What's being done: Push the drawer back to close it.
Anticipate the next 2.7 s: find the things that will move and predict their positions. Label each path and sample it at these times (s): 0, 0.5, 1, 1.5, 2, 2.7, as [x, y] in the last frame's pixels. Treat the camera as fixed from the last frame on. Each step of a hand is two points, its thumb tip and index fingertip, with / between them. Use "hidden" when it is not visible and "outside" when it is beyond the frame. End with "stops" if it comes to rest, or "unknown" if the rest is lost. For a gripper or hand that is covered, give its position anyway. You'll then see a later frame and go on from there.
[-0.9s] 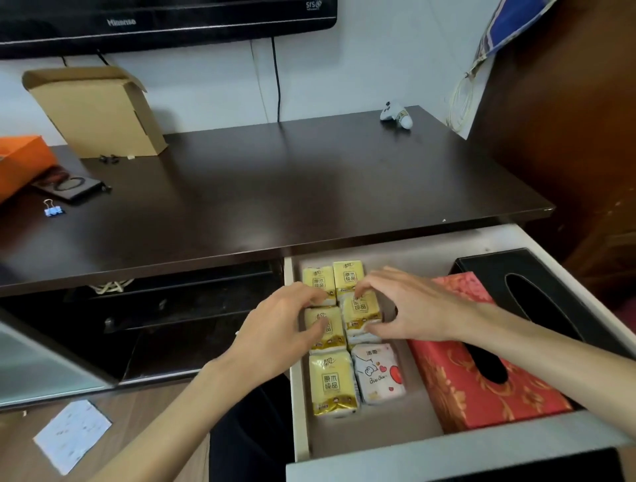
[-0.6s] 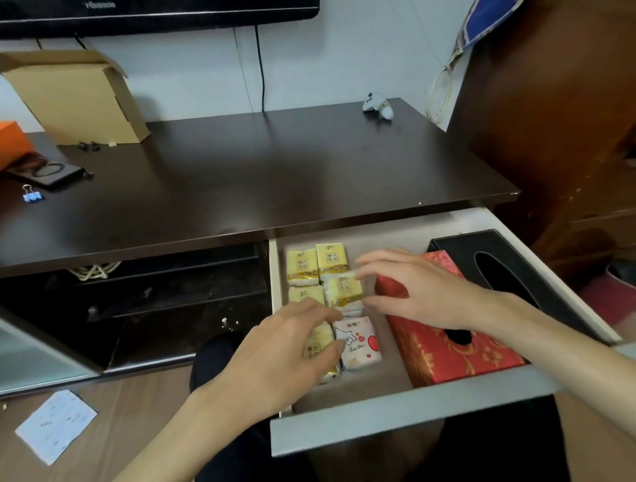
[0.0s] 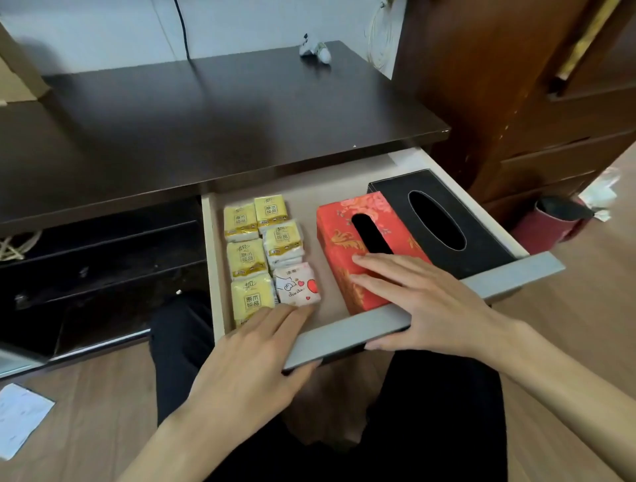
drawer with silver-edged front: [358, 268] [357, 260] [350, 226] [334, 208] [327, 201] [312, 193]
left hand: [318, 367]/[314, 311] [303, 361]/[309, 305] [289, 287]/[278, 250] [238, 253]/[184, 220] [230, 233]/[211, 232] [252, 224]/[216, 191]
right hand: [365, 342]/[350, 270] [367, 327]/[350, 268] [339, 270]/[331, 220] [384, 206]/[426, 167] [375, 196]/[420, 180] [349, 176]/[393, 161]

